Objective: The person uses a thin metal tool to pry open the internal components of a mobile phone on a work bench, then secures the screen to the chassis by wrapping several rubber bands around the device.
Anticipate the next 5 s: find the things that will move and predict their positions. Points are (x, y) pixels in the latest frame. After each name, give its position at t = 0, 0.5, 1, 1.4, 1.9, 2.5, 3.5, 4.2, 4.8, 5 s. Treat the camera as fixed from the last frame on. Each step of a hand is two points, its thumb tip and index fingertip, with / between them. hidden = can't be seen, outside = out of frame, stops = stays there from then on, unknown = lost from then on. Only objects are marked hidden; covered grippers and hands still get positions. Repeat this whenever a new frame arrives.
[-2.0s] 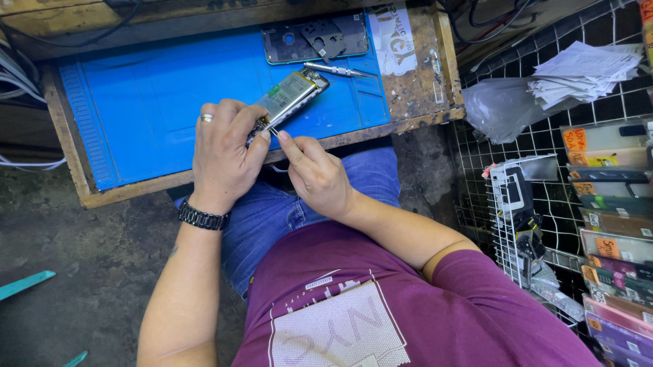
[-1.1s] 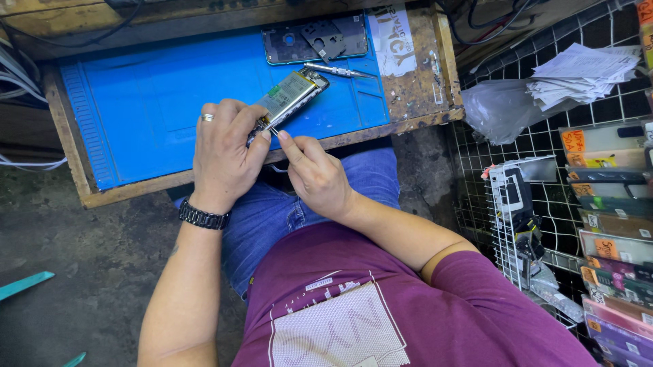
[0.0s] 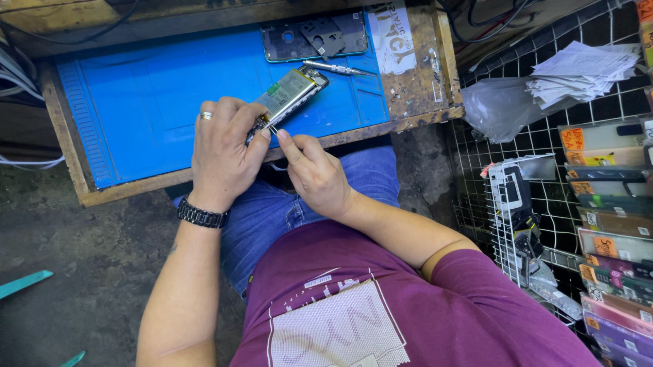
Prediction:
opened smartphone: (286, 98) (286, 98) (285, 96) (284, 97) (284, 96) (284, 96) (283, 96) (283, 95) (270, 89) (271, 91)
black tweezers: (281, 137) (282, 137) (282, 136) (282, 138) (282, 138) (282, 137) (281, 137) (281, 137) (330, 64) (323, 68)
left hand: (267, 130)/(264, 112) (267, 130)/(264, 112) (267, 132)/(264, 112) (268, 132)/(263, 112) (268, 132)/(263, 112) (268, 132)/(263, 112) (268, 134)/(262, 110) (268, 133)/(263, 112) (234, 104)/(246, 102) (235, 103)/(248, 102)
right hand: (293, 157)/(280, 129) (293, 160)/(280, 130) (294, 161)/(282, 131) (293, 163)/(282, 131) (292, 163)/(281, 131) (293, 163)/(281, 130) (293, 162)/(280, 130) (293, 161)/(280, 129) (319, 72)/(323, 43) (312, 75)/(312, 49)

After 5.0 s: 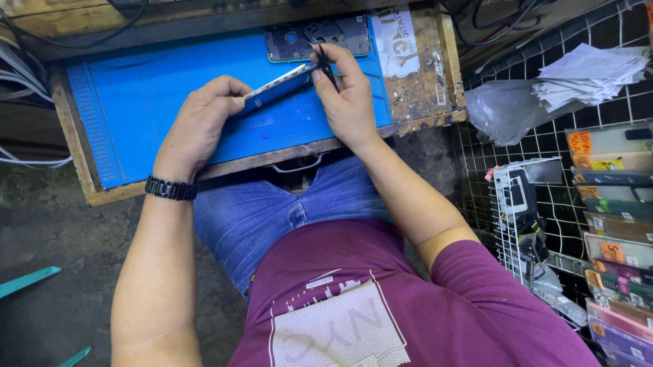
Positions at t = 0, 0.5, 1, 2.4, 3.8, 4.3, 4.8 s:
opened smartphone: (274, 90) (276, 91) (272, 92) (269, 100) stops
right hand: (316, 75)/(316, 48) (313, 81)/(311, 62) (309, 82)/(307, 67) (306, 83)/(303, 80) stops

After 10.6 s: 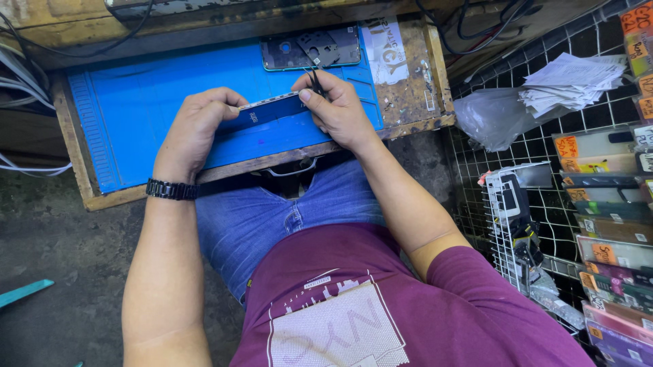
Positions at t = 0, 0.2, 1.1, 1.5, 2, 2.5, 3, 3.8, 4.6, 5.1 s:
opened smartphone: (263, 111) (263, 111) (263, 110) (261, 107) (259, 110) (259, 111) (260, 123) stops
left hand: (232, 111)/(247, 112) (232, 111)/(248, 113) (232, 111)/(247, 112) (231, 109)/(244, 109) (234, 108)/(245, 110) (244, 125)/(247, 117) stops

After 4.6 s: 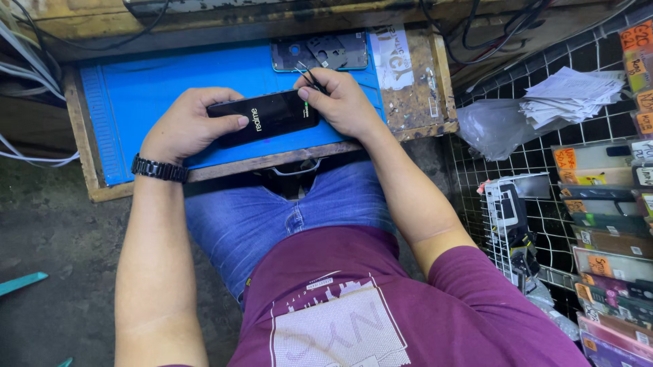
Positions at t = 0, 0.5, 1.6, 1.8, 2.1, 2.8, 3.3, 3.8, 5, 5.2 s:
opened smartphone: (264, 117) (264, 117) (263, 116) (262, 117) (264, 117) (267, 115) (267, 114) (272, 118) (277, 121) (278, 121)
black tweezers: (312, 81) (312, 80) (314, 77) (312, 80) (314, 82) (313, 80) (321, 94) (323, 100) (326, 105) (326, 106)
left hand: (245, 123)/(248, 115) (245, 121)/(248, 114) (243, 121)/(248, 113) (245, 122)/(248, 113) (246, 122)/(249, 112) (247, 124)/(250, 111) (250, 122)/(250, 108) (254, 127)/(252, 114) (264, 132)/(256, 122) (265, 133)/(256, 124)
right hand: (292, 90)/(291, 91) (293, 89)/(291, 89) (297, 88)/(296, 88) (297, 90)/(297, 90) (299, 91)/(299, 91) (301, 93)/(300, 87) (305, 101)/(306, 93) (308, 108)/(309, 97) (311, 113)/(313, 102) (312, 114)/(312, 101)

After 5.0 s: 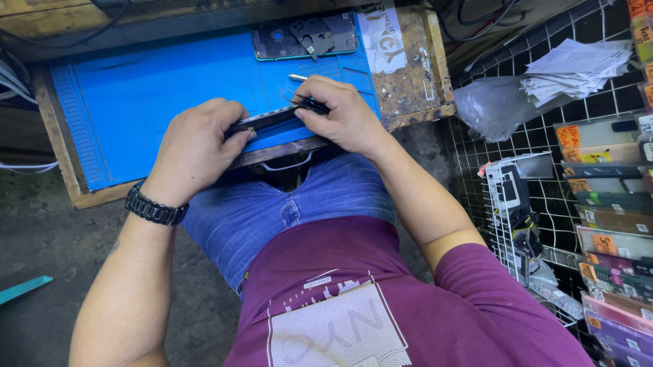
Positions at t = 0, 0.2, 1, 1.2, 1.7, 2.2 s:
opened smartphone: (263, 123) (264, 123) (264, 123) (263, 123) (240, 112) (215, 114)
black tweezers: (313, 104) (313, 105) (313, 106) (312, 106) (372, 65) (386, 87)
left hand: (251, 136)/(241, 126) (252, 136)/(242, 128) (255, 135)/(250, 125) (252, 135)/(249, 125) (225, 124)/(219, 108) (201, 124)/(193, 110)
right hand: (299, 113)/(299, 101) (299, 114)/(299, 101) (298, 116)/(296, 105) (296, 117)/(293, 104) (357, 69)/(355, 56) (380, 96)/(383, 81)

